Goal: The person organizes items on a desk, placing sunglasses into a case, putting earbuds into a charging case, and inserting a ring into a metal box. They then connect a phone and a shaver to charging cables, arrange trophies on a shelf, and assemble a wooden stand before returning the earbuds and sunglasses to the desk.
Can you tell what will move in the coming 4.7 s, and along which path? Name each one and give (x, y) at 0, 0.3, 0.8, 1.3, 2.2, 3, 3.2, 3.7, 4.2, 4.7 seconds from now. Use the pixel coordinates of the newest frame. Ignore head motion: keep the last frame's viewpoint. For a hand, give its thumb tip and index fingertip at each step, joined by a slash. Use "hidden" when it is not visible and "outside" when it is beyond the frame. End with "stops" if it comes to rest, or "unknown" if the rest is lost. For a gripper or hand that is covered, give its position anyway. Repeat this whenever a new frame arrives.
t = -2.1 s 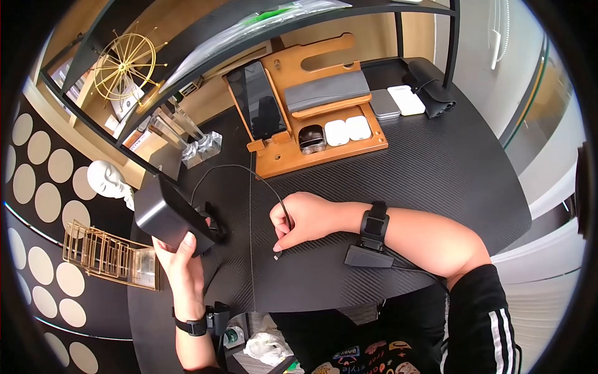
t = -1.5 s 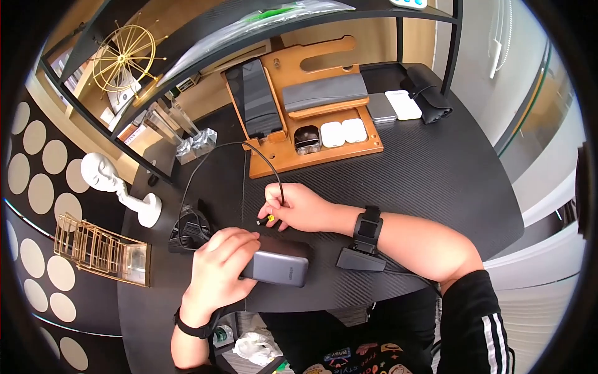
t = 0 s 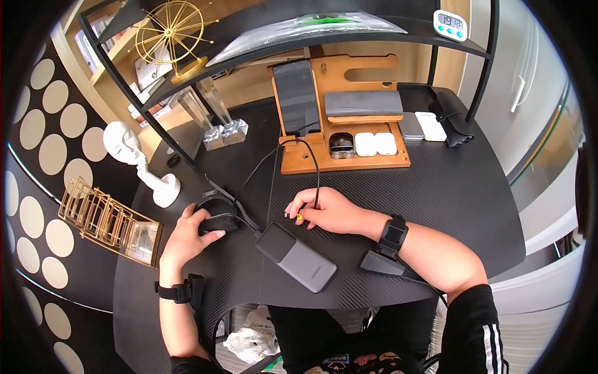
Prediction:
black charging cable with yellow tag: (291, 140) (294, 142) (295, 152) stops
black foldable neck fan: (218, 213) (217, 216) (176, 189) (181, 196) (265, 222) (258, 226) (264, 220) (258, 215) (260, 221) (265, 225)
left hand: (221, 237)/(209, 211) (220, 239)/(209, 222) (170, 192)/(172, 190) (190, 217)/(178, 197) (244, 235)/(219, 189) (274, 272)/(204, 184) (285, 282)/(246, 194) (264, 259)/(246, 204) (275, 277)/(266, 230) (283, 270)/(266, 236)
right hand: (302, 213)/(294, 217) (301, 219)/(293, 216) (292, 205)/(309, 225) (306, 230)/(324, 226) (293, 215)/(287, 220) (297, 212)/(290, 212) (304, 201)/(291, 202) (296, 212)/(287, 205) (297, 217)/(296, 223) (304, 209)/(297, 219)

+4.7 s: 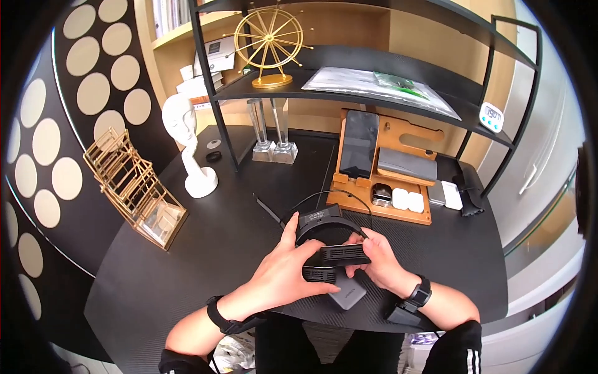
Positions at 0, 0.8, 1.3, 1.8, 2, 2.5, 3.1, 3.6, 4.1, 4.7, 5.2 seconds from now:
black foldable neck fan: (326, 243) (301, 208) (259, 181) (255, 186) (261, 178) (254, 169) stops
left hand: (330, 284)/(321, 253) (292, 228)/(282, 223) (248, 190)/(250, 197) (251, 180)/(237, 187) (259, 174)/(246, 177) (250, 172)/(242, 167) (249, 181)/(246, 163) (240, 180)/(231, 173) (241, 180)/(231, 171) (296, 217)/(289, 205) (269, 223)/(274, 210)
right hand: (365, 238)/(349, 245) (359, 233)/(346, 234) (348, 241)/(343, 241) (341, 253)/(337, 250) stops

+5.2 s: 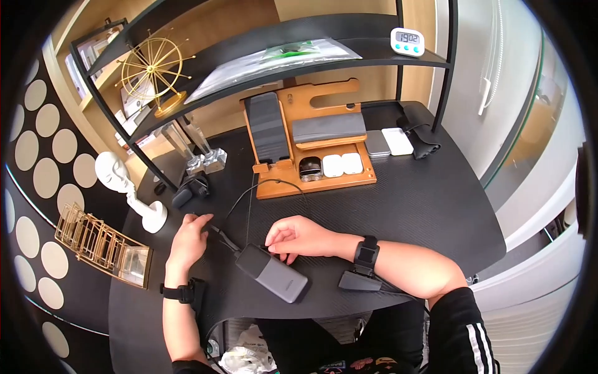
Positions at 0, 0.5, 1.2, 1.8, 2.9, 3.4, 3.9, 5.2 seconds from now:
grey and black power bank: (271, 274) (271, 274) (271, 274) (271, 274) (271, 274) (271, 274) (261, 267) (246, 276)
black charging cable with yellow tag: (266, 180) (266, 180) (266, 180) (271, 177) (262, 184) (286, 192) (311, 195) (363, 250)
left hand: (209, 235)/(209, 222) (195, 242)/(184, 236) (196, 236)/(193, 220) (228, 251)/(223, 223) (229, 250)/(213, 214) (219, 242)/(206, 219) (305, 316)/(308, 285) (256, 289)/(242, 248)
right hand: (271, 249)/(269, 247) (271, 248)/(269, 247) (270, 247)/(264, 237) (272, 244)/(269, 241) (290, 240)/(271, 223) (303, 214)/(305, 211) (316, 149)/(329, 145) (528, 95)/(491, 187)

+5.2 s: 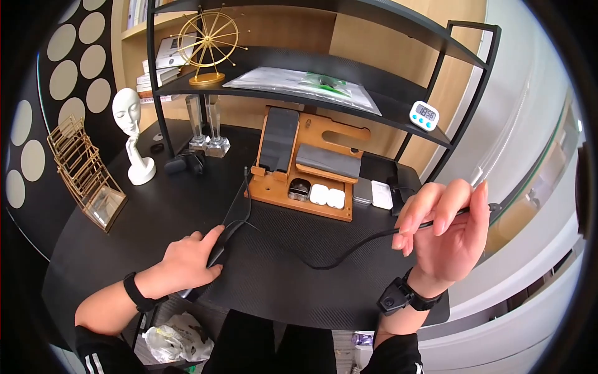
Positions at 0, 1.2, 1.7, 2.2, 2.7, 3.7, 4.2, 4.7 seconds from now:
grey and black power bank: (213, 257) (223, 186) (229, 181) (221, 173) (221, 173) (221, 173) hidden hidden
black charging cable with yellow tag: (327, 267) (305, 179) (301, 175) (263, 209) (260, 219) (260, 205) (272, 195) (311, 194)
black smartphone: (278, 140) (278, 140) (278, 140) (279, 139) (279, 137) (281, 136) (280, 135) (318, 140)
left hand: (219, 271)/(220, 231) (234, 174)/(230, 161) (239, 164)/(236, 155) (267, 140)/(256, 127) (287, 155)/(262, 132) (273, 136)/(272, 136) (274, 129)/(273, 134) (309, 132)/(320, 136)
right hand: (491, 181)/(441, 230) (344, 195)/(334, 204) (334, 181)/(325, 199) (283, 193)/(287, 221) (270, 205)/(272, 232) (272, 204)/(269, 228) (279, 202)/(272, 218) (309, 196)/(297, 219)

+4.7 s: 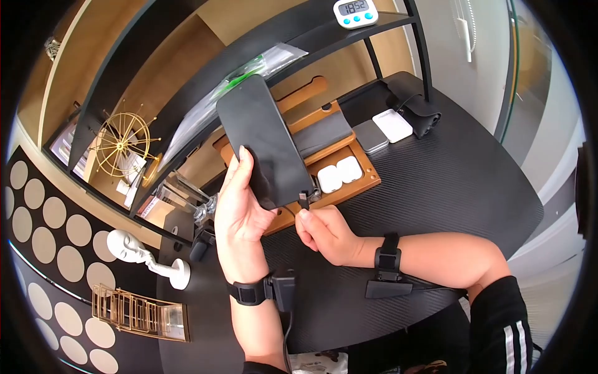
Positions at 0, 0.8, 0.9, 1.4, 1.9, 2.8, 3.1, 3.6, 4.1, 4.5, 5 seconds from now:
black charging cable with yellow tag: (305, 203) (290, 214) (291, 214) (290, 214) (294, 219) (276, 231) (286, 245) (285, 234) (277, 239) (273, 241) (267, 243)
black smartphone: (264, 143) (273, 152) (274, 152) (268, 151) (279, 149) (230, 178) (238, 172) (230, 171) (246, 161) stops
left hand: (241, 150)/(259, 140) (239, 155)/(256, 145) (239, 156)/(256, 145) (238, 153)/(253, 137) (256, 155)/(263, 138) (228, 178)/(231, 171) (235, 174)/(233, 168) (226, 176)/(222, 168) (239, 171)/(233, 159) (239, 173)/(239, 173) (243, 179)/(245, 186)
right hand: (300, 211)/(310, 239) (295, 223)/(304, 243) (295, 224)/(304, 244) (295, 221)/(307, 243) (294, 225)/(307, 252) (284, 240)/(292, 251) (285, 249)/(295, 255) (288, 254)/(298, 255) (290, 255)/(298, 257) stops

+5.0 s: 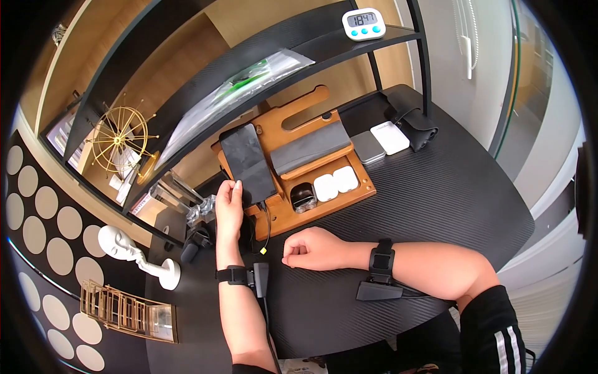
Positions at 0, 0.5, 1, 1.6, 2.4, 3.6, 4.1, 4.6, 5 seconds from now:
grey and black power bank: (246, 232) (246, 232) (246, 232) (246, 232) (230, 232) stops
left hand: (239, 183)/(241, 190) (242, 190)/(239, 190) (247, 199)/(241, 199) (209, 231)/(191, 219) (234, 240)/(223, 218) (372, 245)/(332, 182) (345, 264)/(313, 218) (346, 278)/(303, 221) (369, 286)/(328, 203)
right hand: (286, 263)/(293, 264) (287, 263)/(293, 264) (287, 263)/(292, 263) (287, 261)/(289, 263) (288, 260)/(289, 262) (275, 179)/(261, 177) (267, 261)/(274, 265) (258, 274)/(280, 269) (256, 302)/(238, 188)

